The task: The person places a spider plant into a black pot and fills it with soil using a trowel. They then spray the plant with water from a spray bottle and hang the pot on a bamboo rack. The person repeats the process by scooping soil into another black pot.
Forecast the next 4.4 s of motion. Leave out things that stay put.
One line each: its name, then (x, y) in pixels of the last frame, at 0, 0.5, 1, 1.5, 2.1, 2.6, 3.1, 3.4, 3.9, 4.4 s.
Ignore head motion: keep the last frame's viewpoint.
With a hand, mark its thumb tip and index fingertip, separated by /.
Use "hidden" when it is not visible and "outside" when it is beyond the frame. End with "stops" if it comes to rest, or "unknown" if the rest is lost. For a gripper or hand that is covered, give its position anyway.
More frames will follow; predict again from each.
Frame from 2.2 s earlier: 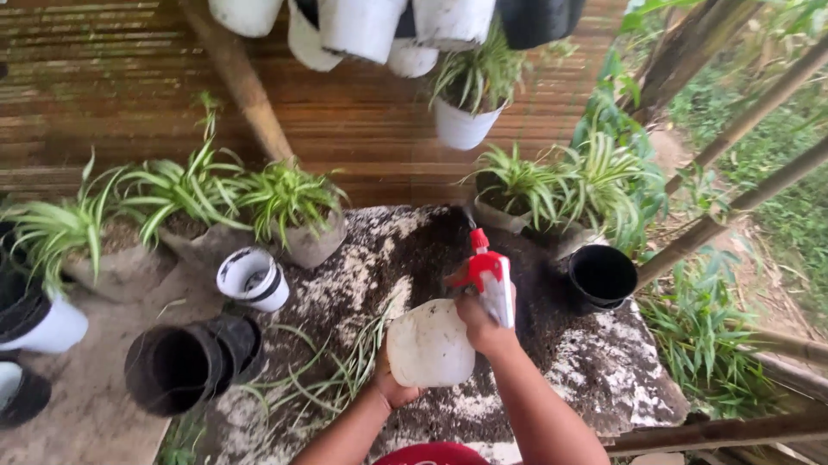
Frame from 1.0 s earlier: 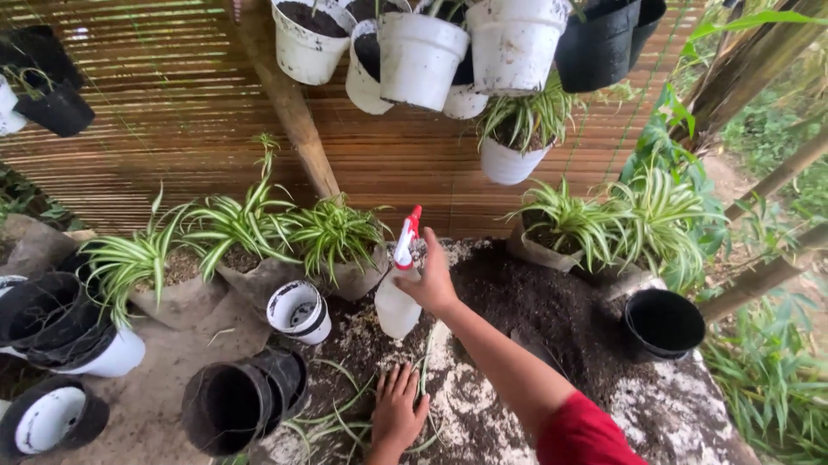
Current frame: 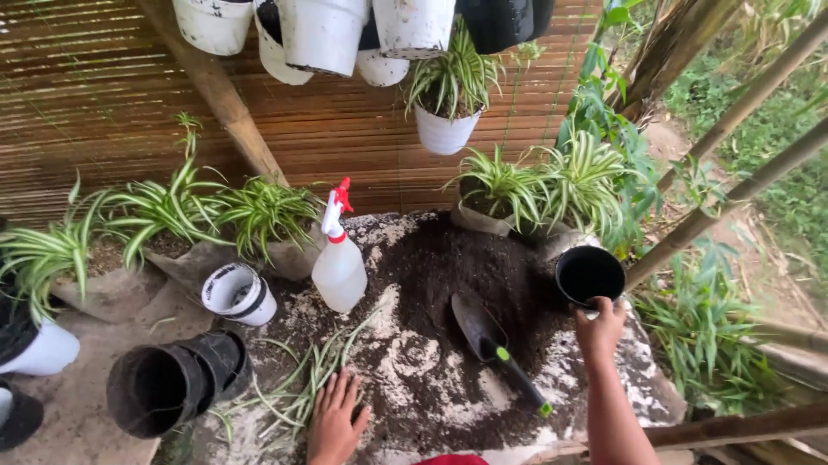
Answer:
black plastic pot with wire hanger: (582, 289) (575, 294) (424, 381) (382, 373) (374, 379) (369, 383) (354, 382) (353, 381) (316, 410) (385, 392)
black plastic pot: (589, 278) (619, 298) (452, 358) (608, 289) (597, 299) stops
black trowel with green handle accents: (488, 340) (488, 340) (488, 340) (488, 340) (491, 335) (509, 291) (479, 281) (441, 237) (445, 260) (417, 290)
left hand: (370, 404)/(357, 372) (378, 401)/(353, 366) (444, 420)/(393, 334) (394, 396)/(335, 349) (387, 406)/(325, 360) (379, 410)/(320, 364) (364, 411)/(306, 366) (363, 412)/(306, 365) (337, 441)/(270, 407) (397, 437)/(360, 384)
right hand: (576, 307)/(591, 300) (603, 338)/(616, 337) (470, 402)/(485, 392) (594, 314)/(604, 314) (517, 375)/(528, 367) (513, 333)/(522, 308) (512, 326)/(499, 295) (468, 266)/(452, 246) (484, 283)/(463, 267) (445, 331)/(434, 303)

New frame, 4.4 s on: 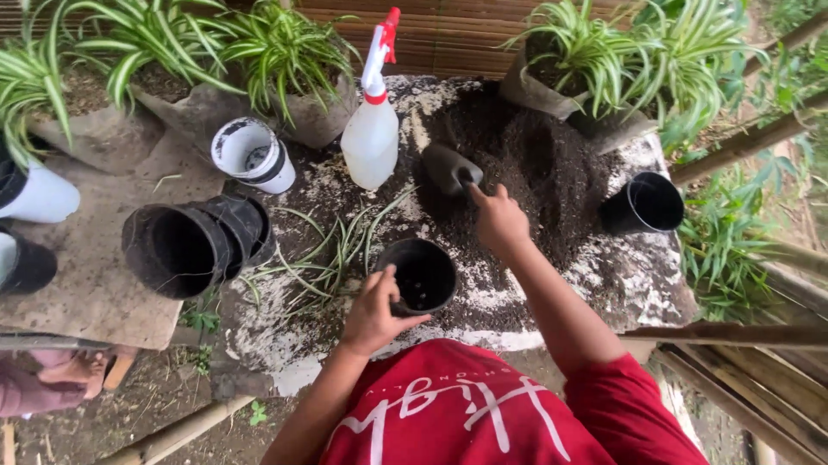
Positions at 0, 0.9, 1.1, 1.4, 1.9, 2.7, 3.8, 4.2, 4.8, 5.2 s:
white spray bottle with red nozzle: (370, 129) (374, 124) (375, 128) (351, 131) (288, 146) (295, 162) (380, 120) stops
black plastic pot with wire hanger: (418, 276) (373, 276) (373, 276) (373, 276) (373, 276) (373, 276) (373, 276) (373, 276) (374, 275) (363, 273)
black trowel with green handle accents: (457, 173) (488, 232) (487, 216) (417, 229) (438, 201) (494, 185) (589, 250) (598, 254) (586, 195) (624, 290)
left hand: (425, 317)/(393, 267) (394, 147)/(352, 106) (394, 155)/(357, 114) (374, 154)/(333, 126) (318, 166)/(262, 136) (324, 183)/(274, 151) (398, 153)/(360, 108) (339, 257)/(308, 229) (405, 313)/(336, 266) (401, 300)/(333, 262)
right hand: (481, 221)/(472, 190) (509, 274)/(511, 248) (507, 261)/(510, 234) (458, 267)/(452, 237) (466, 242)/(466, 213) (511, 253)/(504, 209) (589, 308)/(592, 301) (581, 302)/(590, 288) (579, 254)/(595, 227) (632, 337)/(633, 325)

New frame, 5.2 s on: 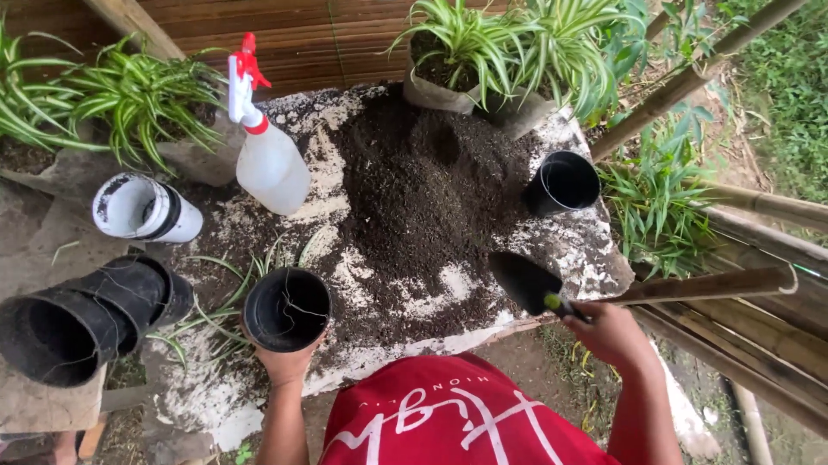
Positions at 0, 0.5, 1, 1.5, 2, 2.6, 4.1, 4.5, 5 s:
black trowel with green handle accents: (532, 285) (465, 241) (467, 179) (467, 263) (416, 261) (452, 188) (349, 206) (395, 190) (540, 272)
left hand: (329, 329)/(247, 307) (327, 325)/(248, 310) (327, 327)/(255, 308) (329, 330)/(263, 305) (328, 328)/(263, 307) (329, 327)/(268, 305) (317, 335)/(277, 313) (318, 336)/(280, 314) (316, 338)/(273, 313)
right hand: (556, 325)/(559, 311) (479, 265)/(482, 256) (491, 231)/(494, 200) (498, 305)/(508, 283) (456, 275)/(455, 270) (471, 246)/(479, 233) (365, 237)/(365, 243) (399, 223)/(396, 233) (554, 313)/(553, 312)

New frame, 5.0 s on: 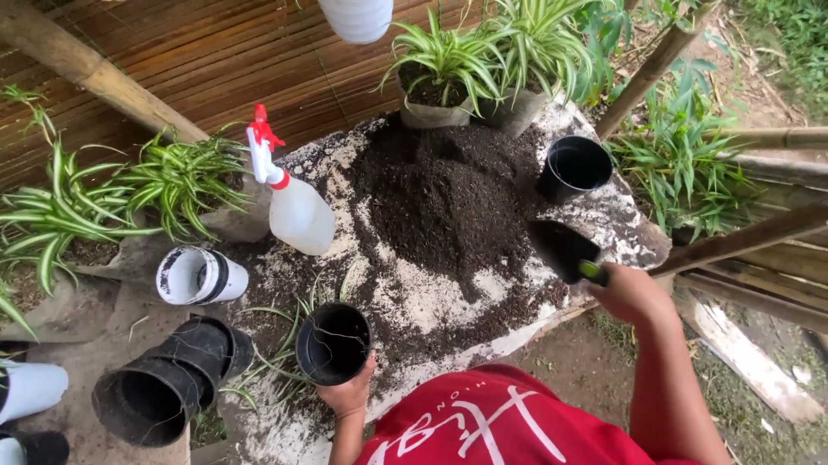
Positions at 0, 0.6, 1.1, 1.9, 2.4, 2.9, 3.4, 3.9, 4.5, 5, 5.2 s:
black plastic pot with wire hanger: (334, 344) (333, 344) (334, 344) (335, 342) (335, 342) (348, 342) (379, 319) (351, 309) (387, 305) (396, 307) (380, 298)
black trowel with green handle accents: (569, 253) (514, 222) (527, 214) (500, 218) (492, 203) (474, 281) (474, 172) (486, 253) (452, 234) (428, 213) (432, 211)
left hand: (370, 359)/(327, 344) (370, 359)/(324, 346) (370, 362)/(322, 345) (382, 345)/(320, 349) (380, 347)/(316, 347) (391, 350)/(336, 342) (408, 343)/(358, 303) (397, 324)/(322, 311) (426, 336)/(380, 326) (421, 338)/(423, 321) (411, 320)/(415, 302)
right hand: (593, 290)/(592, 290) (521, 256)/(526, 243) (552, 248)/(554, 238) (511, 257)/(517, 237) (523, 257)/(532, 236) (514, 294)/(519, 292) (492, 227)/(495, 214) (495, 299)/(502, 290) (438, 292)/(445, 280) (434, 276)/(440, 270) (434, 274)/(441, 267)

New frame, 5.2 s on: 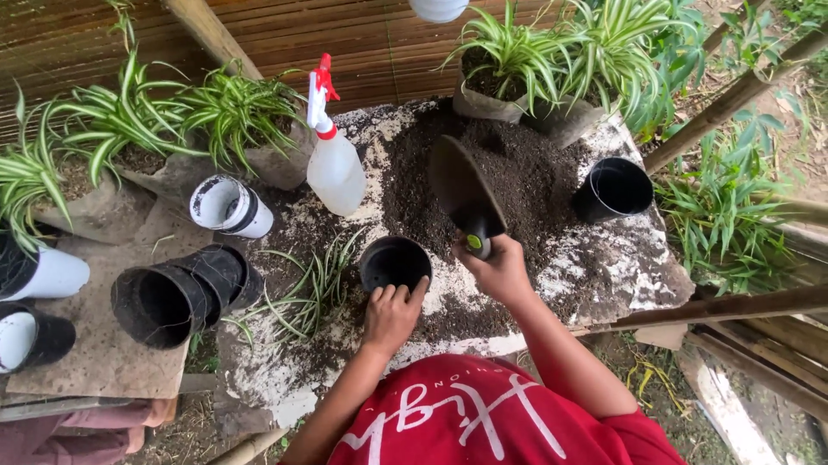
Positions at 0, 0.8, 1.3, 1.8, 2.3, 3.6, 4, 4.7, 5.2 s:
black plastic pot with wire hanger: (395, 269) (374, 285) (353, 267) stops
black trowel with green handle accents: (466, 194) (447, 277) (458, 248) (484, 239) (500, 229) (470, 202) (490, 217) (513, 205) (487, 204)
left hand: (418, 297)/(427, 280) (406, 308)/(332, 287) (383, 281)/(343, 268) (382, 282)/(340, 272) (387, 282)/(341, 273) (389, 288)/(345, 277) (379, 287)/(354, 275) (388, 283)/(337, 279) (391, 284)/(340, 274)
right hand: (453, 256)/(462, 250) (476, 299)/(465, 267) (481, 273)/(475, 240) (505, 264)/(504, 231) (519, 258)/(516, 227) (498, 231)/(490, 201) (512, 242)/(508, 212) (529, 244)/(528, 210) (523, 228)/(511, 201)

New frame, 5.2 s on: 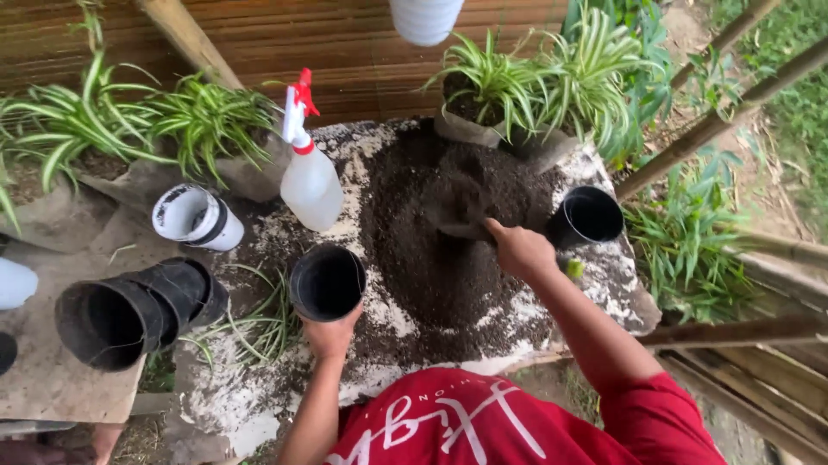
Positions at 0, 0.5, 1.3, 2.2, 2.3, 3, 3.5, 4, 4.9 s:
black trowel with green handle accents: (466, 222) (460, 193) (439, 205) (443, 213) (450, 193) (448, 211) (465, 325) (453, 218) (473, 259)
left hand: (365, 301)/(312, 289) (365, 301)/(317, 301) (360, 302)/(321, 293) (358, 310)/(324, 293) (360, 304)/(318, 292) (362, 299)/(308, 298) (366, 297)/(318, 287) (356, 310)/(334, 296) (363, 297)/(321, 290)
right hand: (501, 248)/(489, 221) (493, 206)/(476, 189) (470, 214)/(446, 196) (469, 223)/(447, 199) (476, 213)/(452, 185) (483, 241)/(474, 198) (507, 328)/(491, 305) (470, 257)/(477, 240) (503, 257)/(502, 251)

